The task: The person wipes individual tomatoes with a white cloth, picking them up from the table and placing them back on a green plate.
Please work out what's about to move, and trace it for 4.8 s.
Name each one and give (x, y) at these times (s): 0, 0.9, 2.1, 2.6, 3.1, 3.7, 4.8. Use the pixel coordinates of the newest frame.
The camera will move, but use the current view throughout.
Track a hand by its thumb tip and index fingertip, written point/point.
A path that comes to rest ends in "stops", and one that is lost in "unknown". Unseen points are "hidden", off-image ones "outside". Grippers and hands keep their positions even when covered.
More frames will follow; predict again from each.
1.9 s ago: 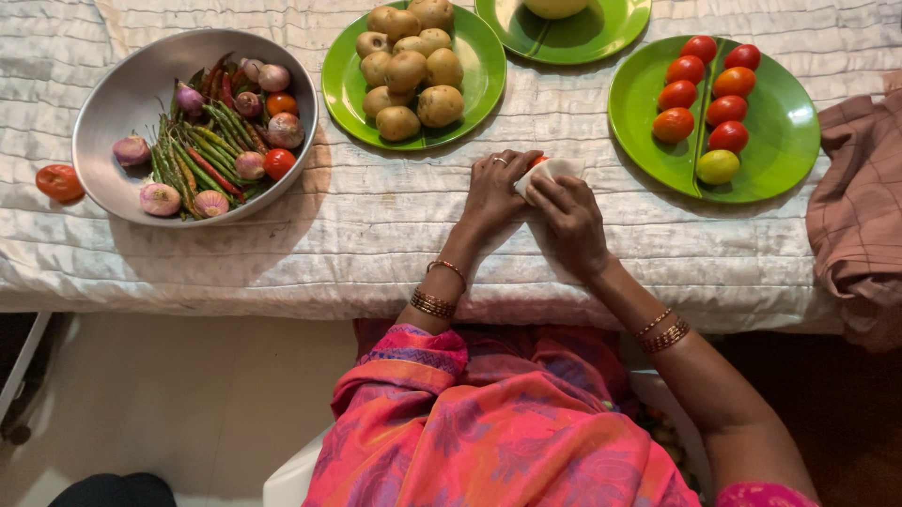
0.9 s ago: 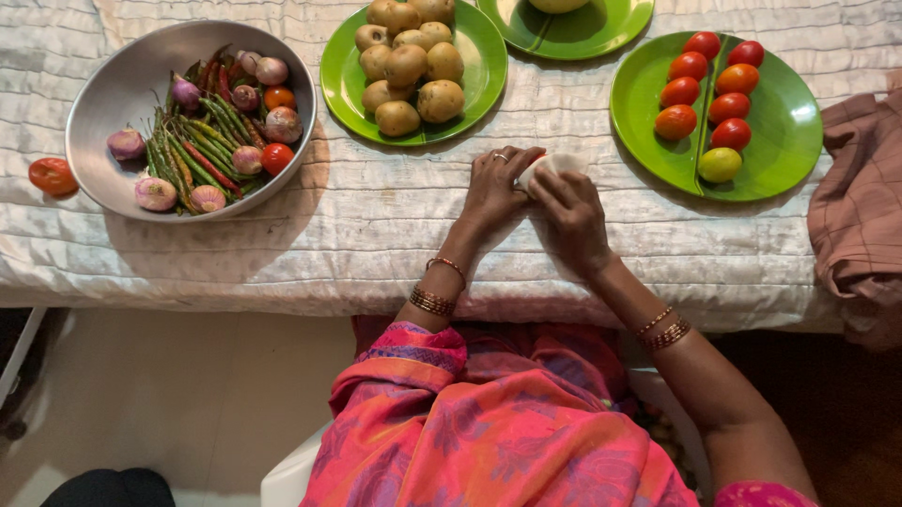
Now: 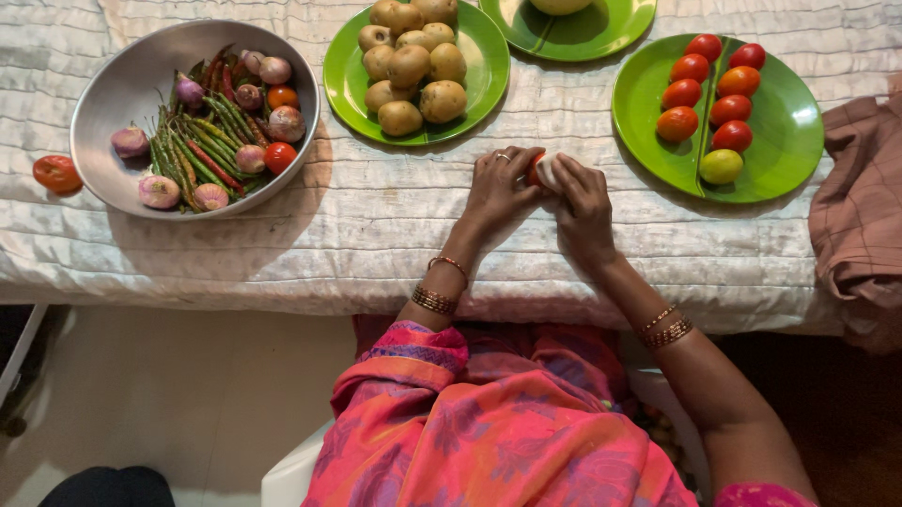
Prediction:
right hand: (547, 193)/(553, 159) (548, 193)/(554, 158) (534, 204)/(542, 171) (533, 204)/(540, 174) (536, 205)/(543, 170) (541, 197)/(543, 168) (549, 191)/(546, 164)

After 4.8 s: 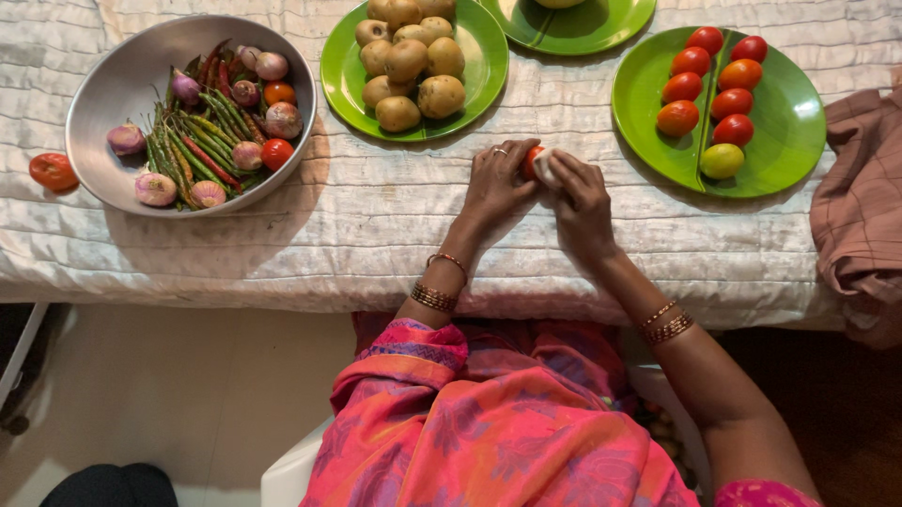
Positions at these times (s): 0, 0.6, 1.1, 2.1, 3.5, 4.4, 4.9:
left hand: (552, 184)/(539, 142) (552, 205)/(540, 141) (541, 183)/(543, 139) (544, 186)/(536, 140) (536, 182)/(541, 137) (545, 199)/(535, 140) (544, 198)/(534, 139)
right hand: (551, 186)/(548, 159) (530, 209)/(528, 182) (553, 188)/(547, 159) (538, 196)/(541, 164) (533, 198)/(536, 168) (525, 203)/(526, 179) (531, 202)/(532, 175)

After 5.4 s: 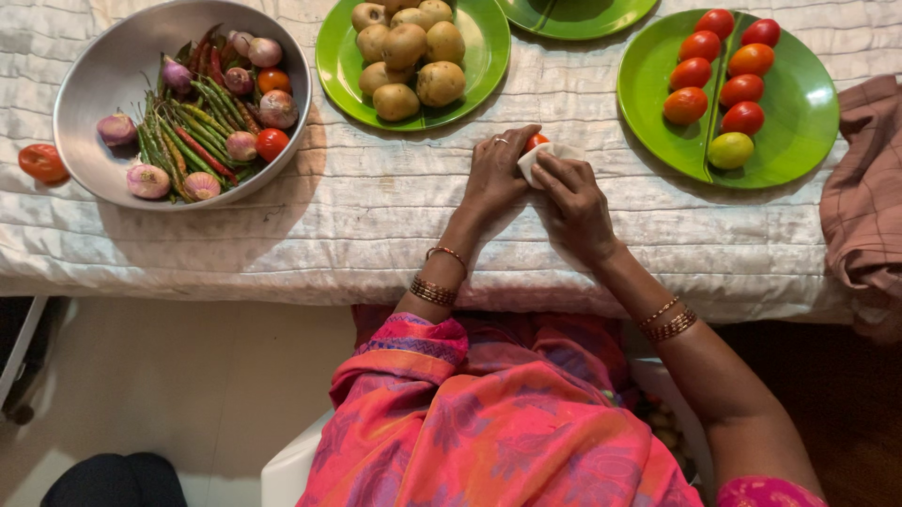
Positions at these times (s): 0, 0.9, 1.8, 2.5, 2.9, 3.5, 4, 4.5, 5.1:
left hand: (548, 187)/(538, 127) (540, 172)/(546, 128) (543, 173)/(545, 128) (552, 191)/(553, 136) (557, 185)/(552, 137) (543, 159)/(540, 141) (528, 144)/(533, 139) (532, 142)/(532, 133) (542, 171)/(554, 143)
right hand: (529, 194)/(531, 170) (544, 185)/(549, 152) (547, 183)/(547, 150) (537, 193)/(542, 156) (567, 178)/(561, 141) (569, 187)/(556, 145) (553, 176)/(557, 146) (550, 184)/(546, 153) (552, 170)/(551, 142)

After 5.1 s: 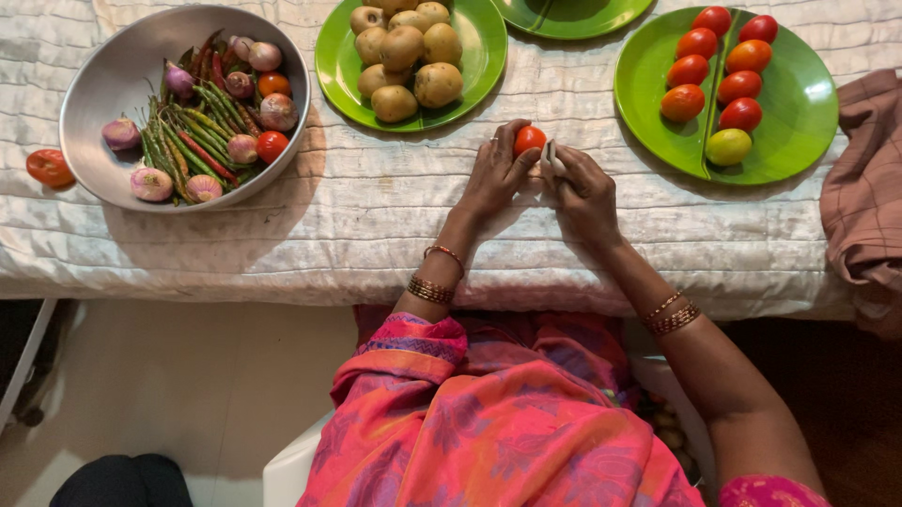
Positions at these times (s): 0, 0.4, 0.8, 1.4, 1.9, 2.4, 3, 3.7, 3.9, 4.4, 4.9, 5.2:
orange-red tomato: (528, 142) (532, 148) (527, 139) (530, 145) (528, 138) (533, 149) (487, 123) (552, 167) (577, 151) (686, 112) (683, 122) (677, 123)
small white cloth: (550, 159) (555, 156) (548, 159) (548, 157) (547, 159) (555, 157) (540, 151) (548, 175) (550, 182) stops
left hand: (540, 171)/(551, 143) (546, 192)/(549, 152) (531, 142)/(528, 119) (539, 187)/(548, 152) (527, 144)/(526, 120) (549, 196)/(549, 151) (452, 116)/(500, 104) (550, 161)/(559, 143) (550, 149)/(569, 140) (541, 142)/(562, 137) (536, 135)/(560, 135) (519, 127)/(531, 100)
right hand: (549, 169)/(548, 142) (560, 174)/(557, 138) (545, 175)/(546, 148) (551, 175)/(548, 142) (544, 173)/(545, 147) (554, 169)/(556, 141) (533, 188)/(534, 155) (538, 188)/(550, 144) (560, 169)/(580, 127) (663, 124)/(711, 82) (661, 125)/(701, 84) (534, 180)/(554, 127)

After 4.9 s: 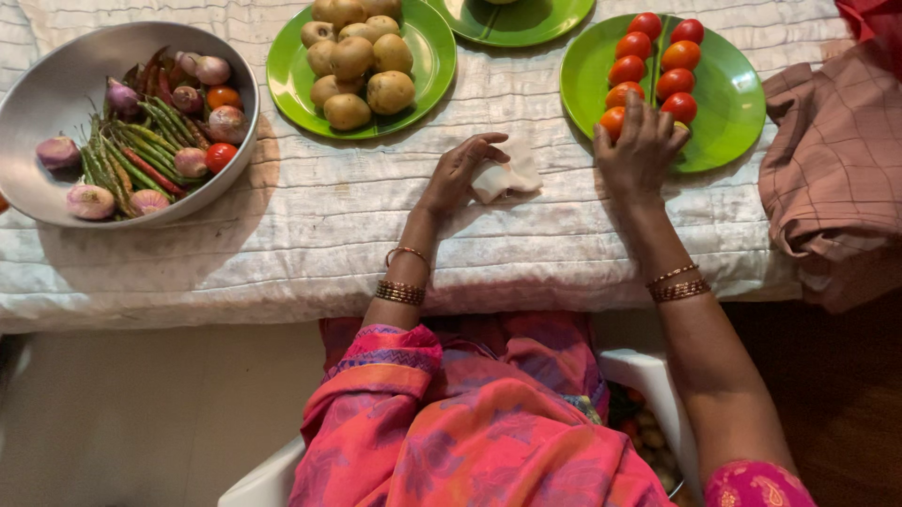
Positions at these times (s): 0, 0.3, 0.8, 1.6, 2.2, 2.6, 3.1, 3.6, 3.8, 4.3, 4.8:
small white cloth: (507, 173) (507, 173) (507, 173) (507, 173) (507, 173) (434, 177) (478, 139) (407, 182) (433, 163) (399, 187) (438, 173)
bright red tomato: (221, 156) (221, 156) (221, 156) (221, 156) (202, 154) (226, 99) (456, 166) stops
left hand: (482, 140)/(506, 140) (465, 133)/(476, 108) (483, 160)/(476, 123) (169, 126)/(144, 112) (224, 169)/(203, 144) (267, 114)/(220, 79) (479, 188)/(448, 148) (454, 171)/(444, 154) (473, 187)/(456, 156) (467, 183)/(443, 150) (475, 189)/(452, 157)
right hand: (600, 128)/(630, 88) (485, 184)/(500, 133) (472, 208)/(476, 162) (471, 210)/(475, 175) (460, 190)/(463, 148) (459, 185)/(453, 159) (497, 137)/(493, 125) (451, 189)/(433, 167) (465, 170)/(455, 146) (443, 194)/(434, 164) (476, 158)/(466, 142)

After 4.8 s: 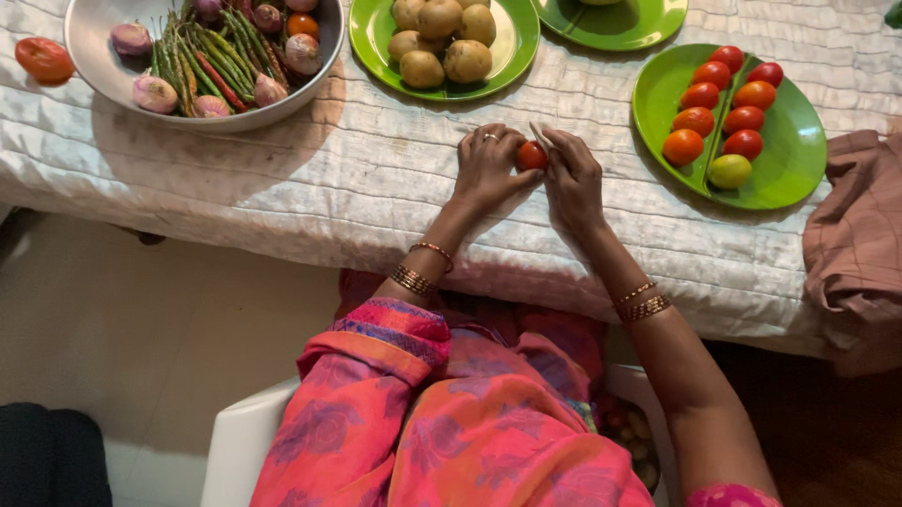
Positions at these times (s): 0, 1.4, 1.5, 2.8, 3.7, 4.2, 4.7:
bright red tomato: (530, 158) (530, 151) (535, 148) (536, 147) (527, 145) (531, 135) hidden
left hand: (541, 179)/(524, 144) (555, 181)/(543, 132) (557, 179)/(542, 133) (547, 171)/(544, 131) (549, 167)/(537, 129) (537, 155)/(535, 110) (548, 165)/(533, 117)

